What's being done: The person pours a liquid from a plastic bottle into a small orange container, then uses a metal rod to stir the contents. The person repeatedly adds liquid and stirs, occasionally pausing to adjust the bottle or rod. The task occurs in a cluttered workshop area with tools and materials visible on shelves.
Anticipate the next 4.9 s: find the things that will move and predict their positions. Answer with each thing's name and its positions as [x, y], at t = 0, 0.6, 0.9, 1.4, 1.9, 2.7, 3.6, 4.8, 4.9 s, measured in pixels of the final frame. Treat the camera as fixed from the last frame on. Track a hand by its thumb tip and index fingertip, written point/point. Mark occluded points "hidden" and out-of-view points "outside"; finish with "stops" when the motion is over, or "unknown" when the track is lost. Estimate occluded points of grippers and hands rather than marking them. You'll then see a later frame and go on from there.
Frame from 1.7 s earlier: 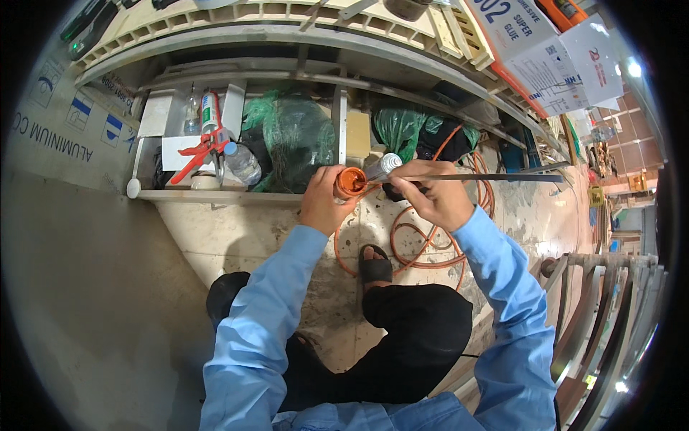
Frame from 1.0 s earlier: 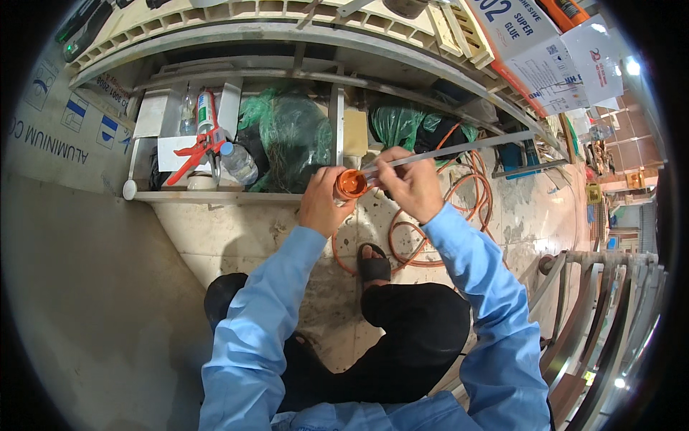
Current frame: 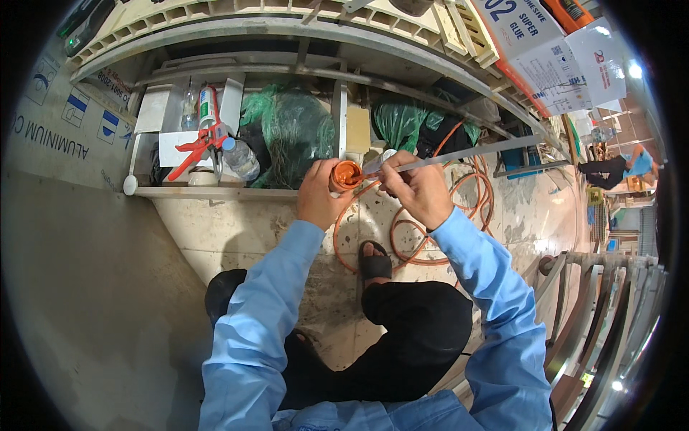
long flat metal rod: [452, 156] [456, 192] [478, 192] [452, 156] [451, 150] [437, 146] [439, 144] [436, 141] [434, 140]
right hand: [383, 173]/[385, 176] [390, 192]/[384, 184] [410, 187]/[397, 179] [389, 174]/[386, 172] [386, 163]/[383, 164] [376, 169]/[377, 171] [377, 171]/[376, 174] [368, 165]/[367, 169] [369, 171]/[369, 175]

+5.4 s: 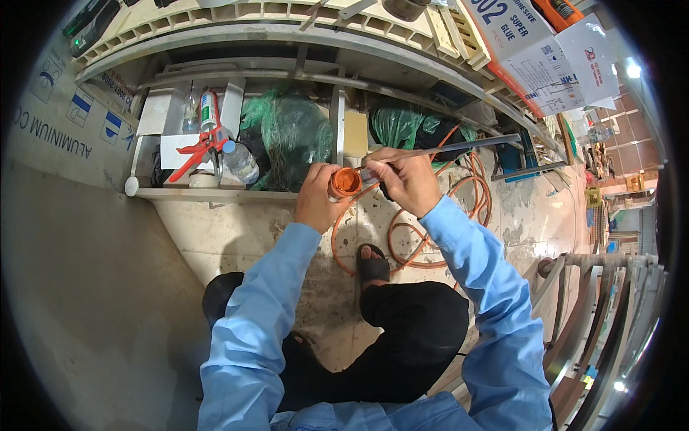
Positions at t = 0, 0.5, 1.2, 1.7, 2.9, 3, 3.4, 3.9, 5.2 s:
long flat metal rod: [439, 150] [438, 159] [440, 148] [452, 181] [439, 153] [433, 168] [425, 144] [428, 150] [438, 148]
right hand: [369, 168]/[369, 166] [367, 183]/[366, 183] [378, 167]/[378, 163] [391, 190]/[382, 190] [372, 172]/[371, 173] [366, 183]/[363, 181] [362, 172]/[363, 177] [365, 182]/[369, 187] [379, 167]/[378, 166]

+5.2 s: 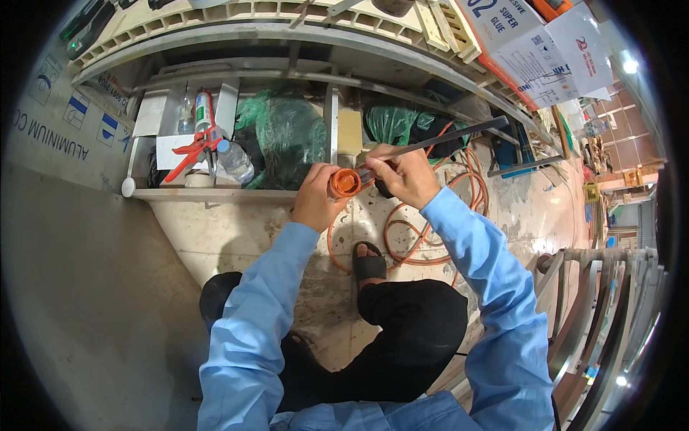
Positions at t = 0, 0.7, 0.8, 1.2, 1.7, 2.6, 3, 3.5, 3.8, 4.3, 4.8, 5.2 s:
long flat metal rod: [431, 142] [416, 152] [418, 155] [420, 129] [401, 135] [418, 152] [416, 130] [441, 156] [450, 172] [447, 155] [450, 147] [461, 140]
right hand: [372, 163]/[371, 162] [368, 168]/[371, 172] [365, 173]/[369, 176] [357, 158]/[353, 169] [371, 166]/[371, 168] [351, 177]/[353, 184] [358, 161]/[358, 165] [377, 171]/[375, 169] [385, 181]/[379, 176] [386, 166]/[382, 169] [395, 159]/[393, 164] [401, 151]/[396, 154]

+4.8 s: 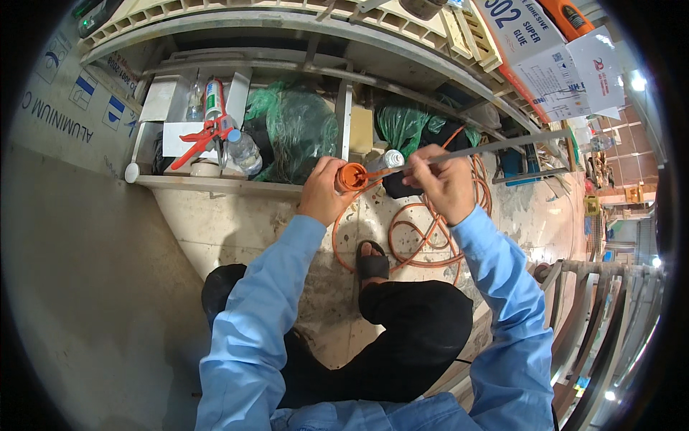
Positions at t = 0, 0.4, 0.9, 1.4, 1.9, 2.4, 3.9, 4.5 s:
long flat metal rod: [465, 153] [476, 147] [458, 163] [454, 135] [446, 131] [428, 134] [448, 160] [447, 163]
right hand: [410, 161]/[407, 166] [416, 153]/[411, 156] [387, 179]/[387, 178] [385, 173]/[385, 173] [385, 163]/[386, 165] [367, 165]/[371, 167] [380, 167]/[377, 171] [379, 172]/[378, 174]

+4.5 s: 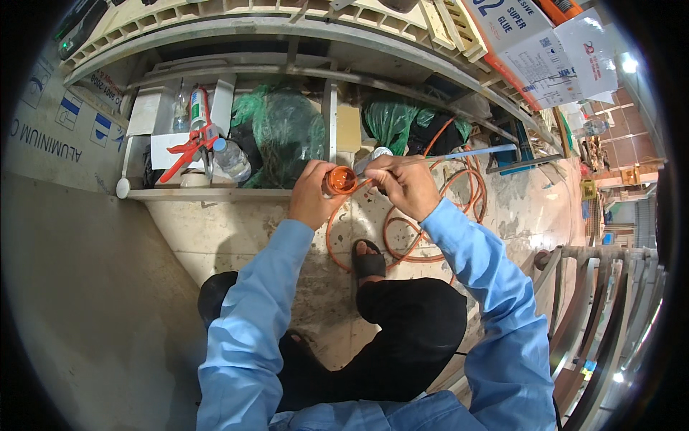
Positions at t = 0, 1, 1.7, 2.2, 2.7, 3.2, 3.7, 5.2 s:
small orange jar: [340, 181] [340, 183] [336, 180] [341, 183] [343, 184] [342, 184] [341, 183] [304, 179]
long flat metal rod: [436, 158] [429, 148] [422, 135] [442, 152] [441, 154] [441, 151] [430, 151] [320, 123]
left hand: [347, 193]/[336, 169] [343, 195]/[337, 169] [340, 192]/[332, 168] [347, 194]/[337, 170] [348, 195]/[339, 171] [345, 194]/[339, 170] [348, 195]/[338, 170] [313, 190]/[311, 163]
right hand: [367, 172]/[367, 173] [363, 161]/[363, 169] [367, 161]/[366, 168] [371, 173]/[368, 171] [373, 171]/[371, 170] [370, 175]/[366, 175] [370, 173]/[367, 174] [330, 181]/[337, 176]

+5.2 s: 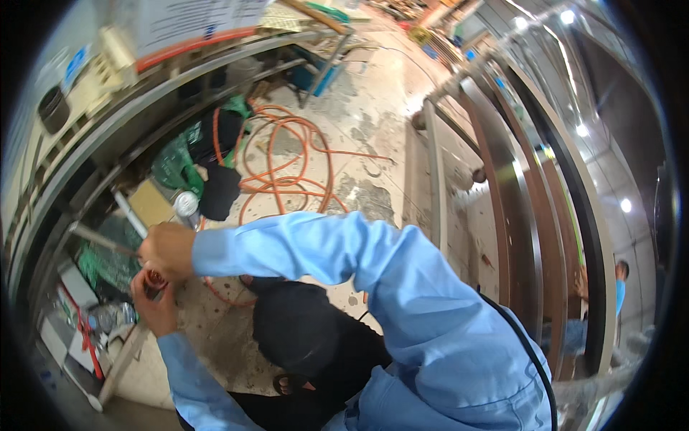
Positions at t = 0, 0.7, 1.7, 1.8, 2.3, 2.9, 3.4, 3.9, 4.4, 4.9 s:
small orange jar: [154, 283] [165, 270] [170, 264] stops
long flat metal rod: [113, 246] hidden [177, 180] [174, 179] [167, 190] [173, 188] [165, 185] [175, 177] [161, 185] [168, 177]
left hand: [167, 282]/[145, 268] [181, 276]/[158, 263] [181, 270]/[160, 259] stops
right hand: [159, 275]/[160, 266] [164, 263]/[166, 260] [157, 252]/[163, 250] [155, 255]/[161, 256] [157, 249]/[160, 249] [157, 252]/[162, 251] [155, 259]/[160, 257] [154, 245]/[157, 242] [155, 254]/[159, 252] [154, 256]/[160, 254]

